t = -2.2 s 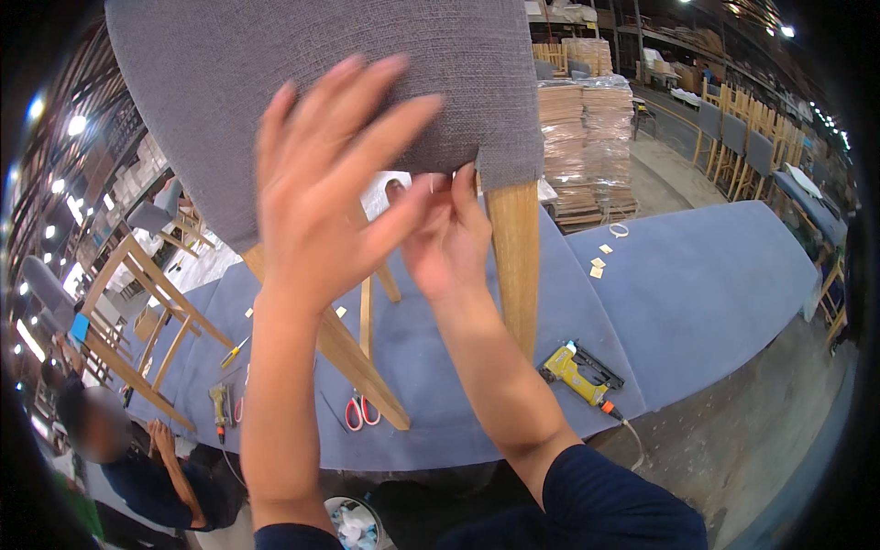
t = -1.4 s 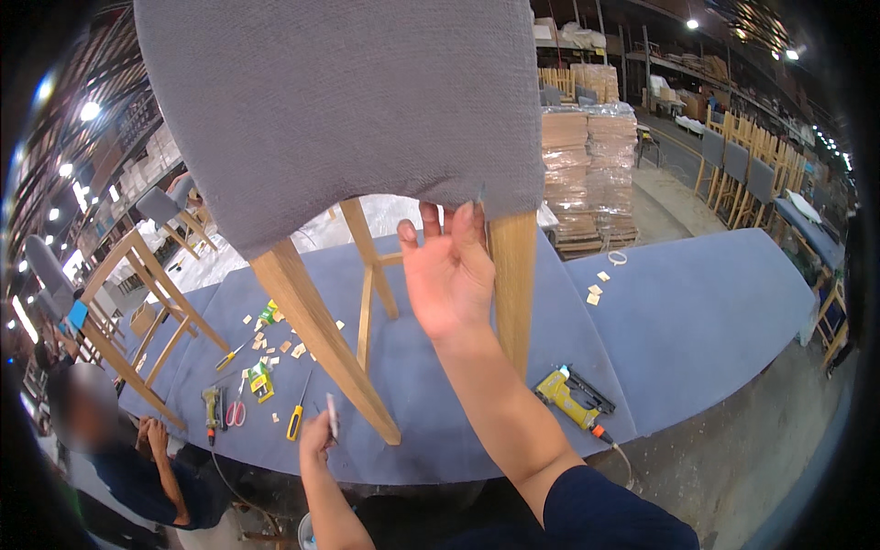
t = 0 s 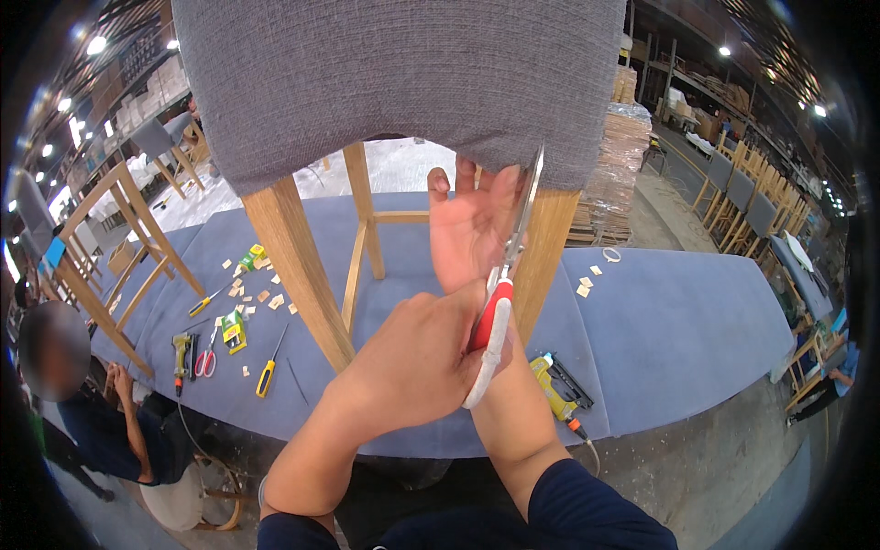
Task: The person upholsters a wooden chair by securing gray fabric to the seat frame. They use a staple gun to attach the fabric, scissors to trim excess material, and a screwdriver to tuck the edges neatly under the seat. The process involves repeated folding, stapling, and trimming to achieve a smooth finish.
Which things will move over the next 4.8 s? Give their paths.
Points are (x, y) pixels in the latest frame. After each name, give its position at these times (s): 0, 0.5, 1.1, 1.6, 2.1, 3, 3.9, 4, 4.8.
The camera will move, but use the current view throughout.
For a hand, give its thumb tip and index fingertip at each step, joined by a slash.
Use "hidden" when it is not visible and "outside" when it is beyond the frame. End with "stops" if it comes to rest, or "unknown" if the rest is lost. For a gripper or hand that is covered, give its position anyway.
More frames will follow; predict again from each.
wooden chair with gray fabric backrest: (406, 137) (405, 132) (395, 118) (399, 124) (433, 121) (441, 133) (431, 136) stops
large red and white scissors: (506, 275) (310, 380) (340, 393) stops
left hand: (502, 336)/(485, 329) (350, 376)/(345, 373) (293, 344)/(287, 344) (487, 121)/(582, 57) (523, 122)/(615, 67) (503, 115)/(578, 74) (514, 81)/(582, 59) (518, 79)/(585, 58) (528, 123)/(619, 73)
right hand: (517, 171)/(509, 162) (514, 158)/(509, 149) (489, 140)/(485, 125) (490, 132)/(476, 108) (584, 234)/(619, 204) (563, 122)/(576, 96) (558, 125)/(574, 101) (554, 126)/(571, 105) (559, 384)/(537, 387)

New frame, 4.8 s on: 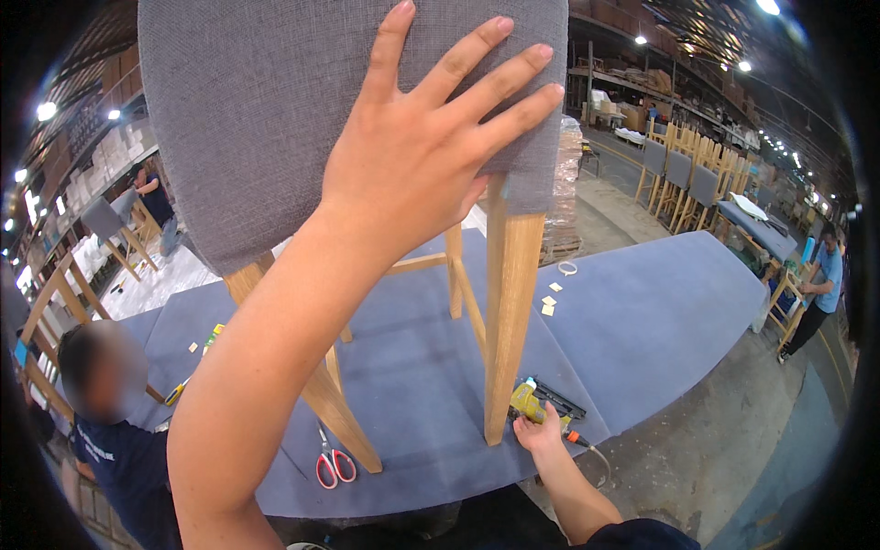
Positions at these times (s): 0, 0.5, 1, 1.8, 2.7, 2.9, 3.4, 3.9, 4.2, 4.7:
wooden chair with gray fabric backrest: (385, 192) (373, 195) (382, 195) (378, 191) (388, 181) (374, 188) (341, 208) (349, 211) (310, 236) (324, 235)
yellow pneumatic staple gun: (542, 404) (564, 357) (612, 313) (580, 247) (568, 384) stops
left hand: (477, 169)/(561, 105) (467, 168)/(548, 104) (497, 157)/(556, 99) (480, 169)/(558, 102) (377, 357)/(354, 308) (384, 408)/(353, 377) (376, 392)/(362, 369) (302, 326)/(309, 325) (458, 402)/(459, 403) (361, 247)/(405, 214)
right hand: (548, 402)/(527, 411) (573, 345)/(561, 334) (554, 301)/(568, 250) (517, 245)/(532, 204) (565, 368)/(547, 371) (530, 367)/(523, 371) (498, 380)/(473, 381) (414, 472)/(410, 421) (428, 253)/(439, 201) (367, 209)/(358, 136)

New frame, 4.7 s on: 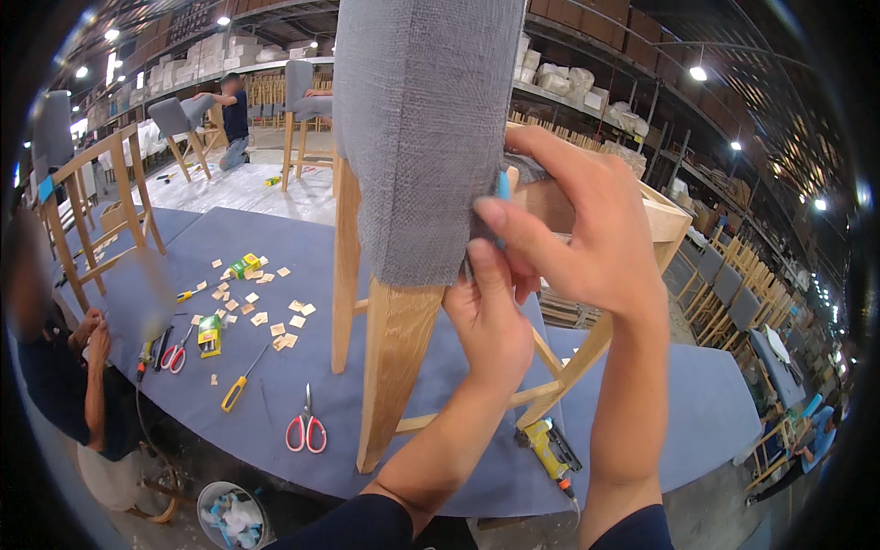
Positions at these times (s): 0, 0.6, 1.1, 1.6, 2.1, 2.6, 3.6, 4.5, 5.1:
wooden chair with gray fabric backrest: (440, 220) (440, 218) (548, 195) (556, 198) (570, 202) (426, 206) (443, 219) (437, 211) (490, 209)
yellow pneumatic staple gun: (549, 450) (549, 450) (549, 450) (541, 444) (558, 450) (641, 414) (570, 357) (543, 468) (504, 458)
left hand: (461, 246)/(509, 232) (444, 217)/(457, 201) (425, 158)/(432, 156) (421, 167)/(428, 166) (449, 173)/(456, 174) (451, 276)/(465, 271) (468, 278)/(496, 278) (378, 455)/(366, 462) (459, 410)/(442, 384)
right hand: (490, 214)/(503, 143) (478, 232)/(506, 156) (529, 335)/(550, 311) (528, 440)/(513, 440) (557, 430)/(540, 430) (630, 404)/(641, 382) (477, 340)/(517, 298) (542, 452)/(521, 453) (502, 431)/(508, 443)

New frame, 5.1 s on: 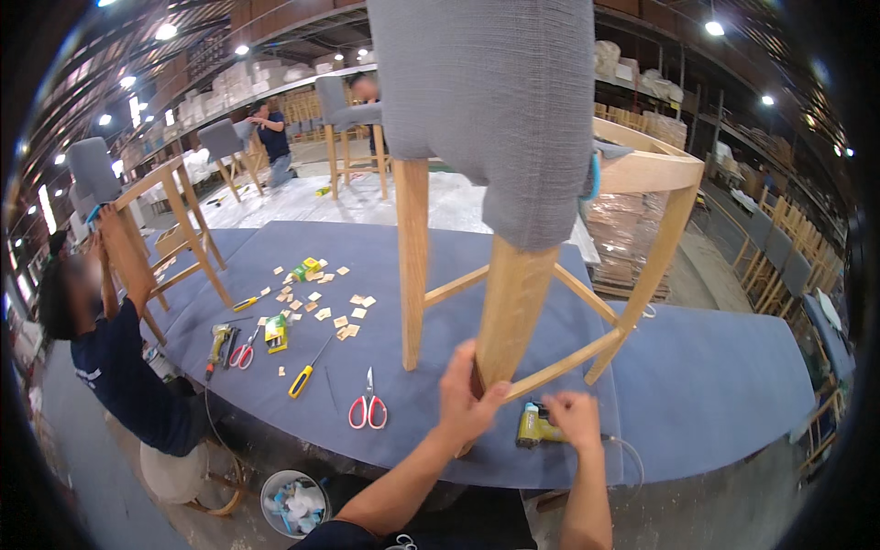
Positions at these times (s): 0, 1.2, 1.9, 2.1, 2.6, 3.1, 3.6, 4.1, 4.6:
large red and white scissors: (369, 401) (369, 401) (369, 400) (363, 409) (291, 370) (395, 244) (420, 238) (452, 236) (256, 214)
bright blue foam piece: hidden (545, 216) (545, 216) (544, 204) (544, 201) (537, 212) (535, 213) (533, 217) (556, 305)
left hand: (498, 370)/(481, 345) (483, 147)/(474, 143) (375, 410)/(359, 401) (361, 424)/(346, 418) (309, 423)/(308, 393) (340, 333)/(307, 296) (362, 309)/(315, 273) (381, 290)/(343, 265) (244, 269)/(270, 266)
right hand: (548, 400)/(555, 412) (563, 156)/(571, 155) (523, 248)/(562, 221) (555, 219)/(577, 210) (586, 173)/(594, 179) (528, 246)/(544, 243) (519, 249)/(538, 245) (519, 252)/(538, 248) (548, 301)/(550, 302)

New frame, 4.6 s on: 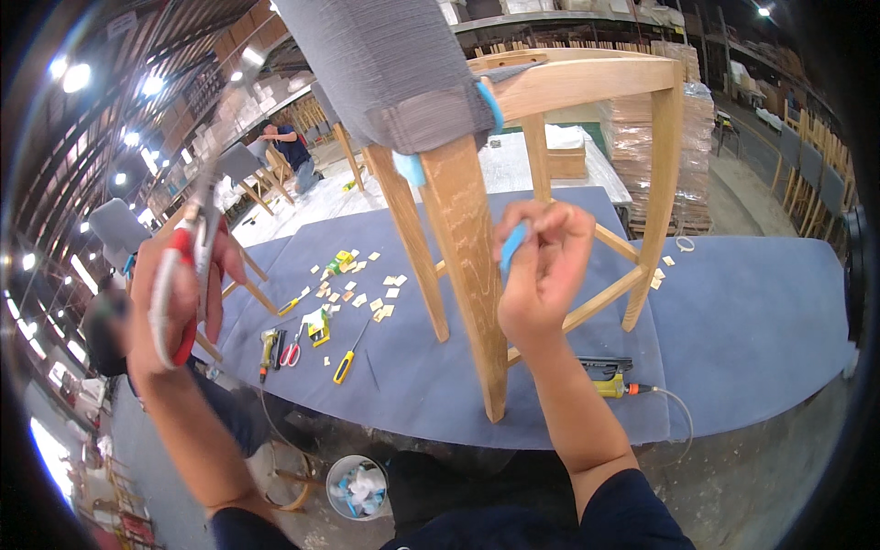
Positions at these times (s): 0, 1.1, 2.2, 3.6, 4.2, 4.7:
large red and white scissors: (197, 234) (428, 203) (411, 205) (445, 200) (407, 358) (365, 358)
bright blue foam piece: (513, 246) (502, 213) (490, 222) (515, 220) (520, 447) hidden
pale blue foam piece: (408, 168) (413, 156) (410, 165) (434, 158) (507, 432) hidden
left hand: (187, 271)/(232, 266) (524, 154)/(666, 117) (472, 166)/(643, 145) (535, 172)/(660, 160) (406, 371)/(392, 363) (422, 462)/(422, 454)
right hand: (507, 244)/(506, 244) (454, 175)/(463, 165) (452, 186)/(462, 180) (477, 193)/(488, 176) (518, 427)/(522, 419) (457, 449)/(445, 460)

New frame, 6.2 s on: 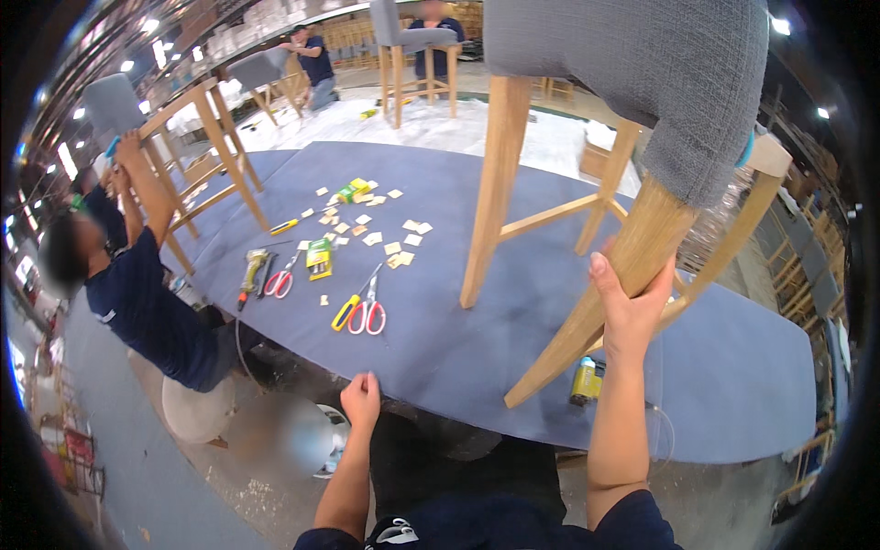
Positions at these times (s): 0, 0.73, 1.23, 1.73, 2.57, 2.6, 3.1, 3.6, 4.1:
wooden chair with gray fabric backrest: (633, 151) (599, 131) (616, 113) stops
large red and white scissors: (369, 307) (339, 333) (396, 286) (563, 119) (578, 123) (578, 120) (589, 121) (599, 123) (607, 133)
left hand: (370, 376)/(368, 381) (340, 350)/(326, 345) (383, 306)/(377, 281) (515, 138)/(518, 114) (535, 138)/(536, 112) (535, 136)/(537, 110) (542, 129)/(542, 112) (566, 127)/(565, 111) (581, 137)/(577, 119)
right hand: (592, 266)/(641, 232) (592, 287)/(614, 223) (649, 244)/(696, 228) (695, 194)/(679, 180) (686, 196)/(675, 184) (688, 195)/(675, 183) (695, 184)/(680, 187) (688, 187)/(678, 189) (688, 188)/(677, 187)

